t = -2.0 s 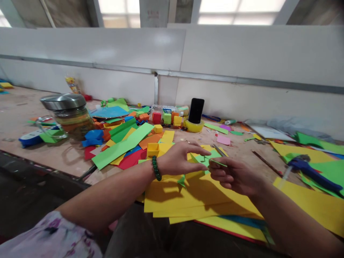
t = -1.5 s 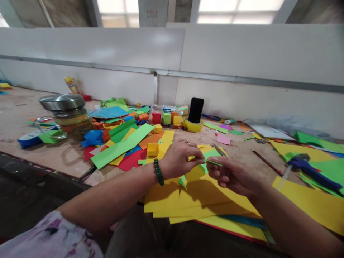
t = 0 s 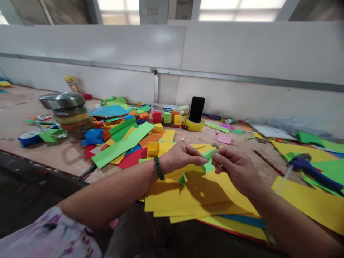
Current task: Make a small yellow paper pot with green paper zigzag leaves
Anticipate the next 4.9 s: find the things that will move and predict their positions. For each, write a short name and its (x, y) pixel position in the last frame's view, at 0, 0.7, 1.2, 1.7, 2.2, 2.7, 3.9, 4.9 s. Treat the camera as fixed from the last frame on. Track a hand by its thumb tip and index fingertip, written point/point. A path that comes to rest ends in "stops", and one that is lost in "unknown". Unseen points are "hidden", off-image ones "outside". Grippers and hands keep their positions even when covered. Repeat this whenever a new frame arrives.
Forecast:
small folded green paper strip: (210, 156) (213, 153) (216, 156) (218, 158) (213, 159) (212, 157) (208, 157) (207, 159)
left hand: (209, 163)/(207, 163) (212, 165)/(212, 142) (209, 158)/(203, 155) (212, 157)/(213, 147) (208, 158)/(214, 136) (212, 161)/(211, 138) (208, 159)/(209, 152) (208, 164)/(209, 156)
right hand: (213, 154)/(213, 159) (215, 155)/(216, 156) (217, 161)/(219, 157) (218, 164)/(219, 160) (219, 152)/(210, 157) (217, 158)/(213, 158) (210, 159)/(207, 162) (211, 159)/(210, 160)

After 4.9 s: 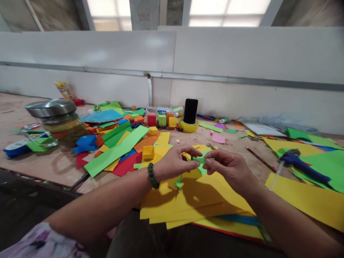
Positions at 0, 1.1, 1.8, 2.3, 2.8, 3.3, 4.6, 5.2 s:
small folded green paper strip: (201, 160) (201, 164) (201, 160) (201, 161) (204, 161) (202, 163) (197, 151) (198, 151)
left hand: (202, 165)/(202, 157) (203, 164)/(202, 166) (200, 163)/(202, 164) (199, 162)/(201, 163) (204, 164)/(201, 167) (203, 167)/(203, 170) (198, 154)/(197, 161) (200, 154)/(195, 158)
right hand: (204, 161)/(204, 161) (203, 164)/(202, 162) (206, 162)/(205, 160) (203, 162)/(201, 159) (206, 156)/(209, 166) (203, 159)/(204, 165) unknown

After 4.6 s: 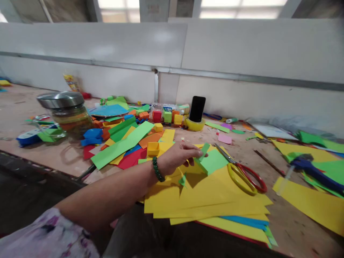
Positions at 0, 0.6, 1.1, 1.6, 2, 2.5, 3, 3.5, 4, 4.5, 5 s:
small folded green paper strip: (204, 151) (205, 150) (208, 155) (208, 157) (207, 158) (205, 158) (203, 153) (204, 152) (207, 152) (213, 155) (211, 153)
left hand: (204, 154)/(204, 161) (207, 154)/(201, 158) (208, 160)/(204, 162) (210, 160)/(206, 164) (211, 162)/(205, 163) (209, 159)/(206, 162) (205, 155)/(203, 158) (207, 154)/(207, 156) (208, 151)/(205, 154) (206, 144)/(212, 160) (206, 146)/(217, 146)

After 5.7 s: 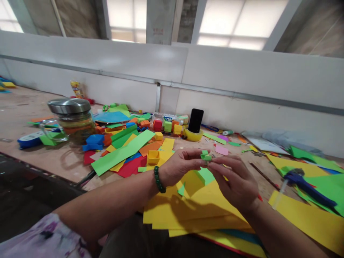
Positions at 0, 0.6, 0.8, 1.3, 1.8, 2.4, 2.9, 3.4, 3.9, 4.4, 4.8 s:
small folded green paper strip: (206, 156) (206, 159) (205, 157) (204, 159) (206, 161) (204, 159) (205, 160) (204, 161) (205, 162) (211, 162) (212, 163)
left hand: (209, 163)/(212, 154) (206, 164)/(199, 143) (202, 165)/(197, 136) (202, 167)/(205, 138) (201, 164)/(207, 138) (210, 165)/(204, 159) (212, 163)/(205, 166) (207, 162)/(201, 165) (204, 169)/(205, 156) (208, 167)/(205, 168) (209, 168)/(204, 170)
right hand: (211, 168)/(208, 167) (207, 160)/(209, 165) (206, 163)/(208, 166) (207, 166)/(205, 166) (208, 167)/(208, 170) (207, 160)/(207, 166) (211, 158)/(210, 164) (269, 182)/(266, 190) (212, 167)/(210, 168) (214, 168)/(214, 169) (214, 166)/(213, 167)

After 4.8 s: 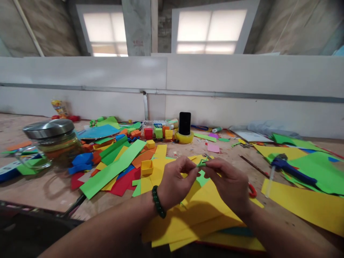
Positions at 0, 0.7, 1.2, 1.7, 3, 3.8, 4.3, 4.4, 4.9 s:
small folded green paper strip: (202, 164) (201, 162) (203, 170) (202, 171) (199, 168) (198, 169) (196, 170) (196, 170) (199, 168)
left hand: (200, 170)/(195, 173) (205, 167)/(193, 167) (193, 173)/(200, 176) (194, 170)/(198, 172) (203, 174)/(193, 165) (203, 174)/(197, 172) (202, 177)/(194, 168) (201, 177)/(194, 168) (195, 177)/(196, 166)
right hand: (204, 167)/(204, 168) (206, 167)/(205, 166) (215, 173)/(210, 173) (218, 177)/(214, 178) (201, 167)/(202, 173) (199, 168)/(199, 170) (199, 173)/(197, 177) (199, 173)/(198, 177) (203, 173)/(200, 174)

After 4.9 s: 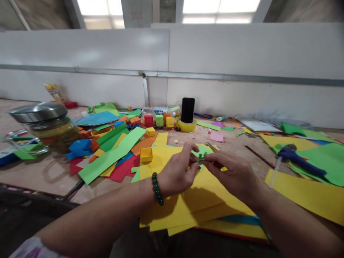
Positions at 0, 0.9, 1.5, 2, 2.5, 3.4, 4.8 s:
small folded green paper strip: (202, 157) (199, 159) (199, 160) (198, 159) (198, 157) (198, 154) (174, 154)
left hand: (198, 166)/(199, 154) (197, 166)/(198, 155) (196, 167)/(196, 157) (197, 164)/(195, 156) (194, 168)/(197, 157) (203, 157)/(202, 158) (173, 156)/(172, 152)
right hand: (206, 162)/(203, 163) (205, 164)/(202, 164) (202, 168)/(202, 169) (200, 169)/(199, 167) (205, 165)/(202, 162) (212, 152)/(205, 147) (208, 147)/(206, 147)

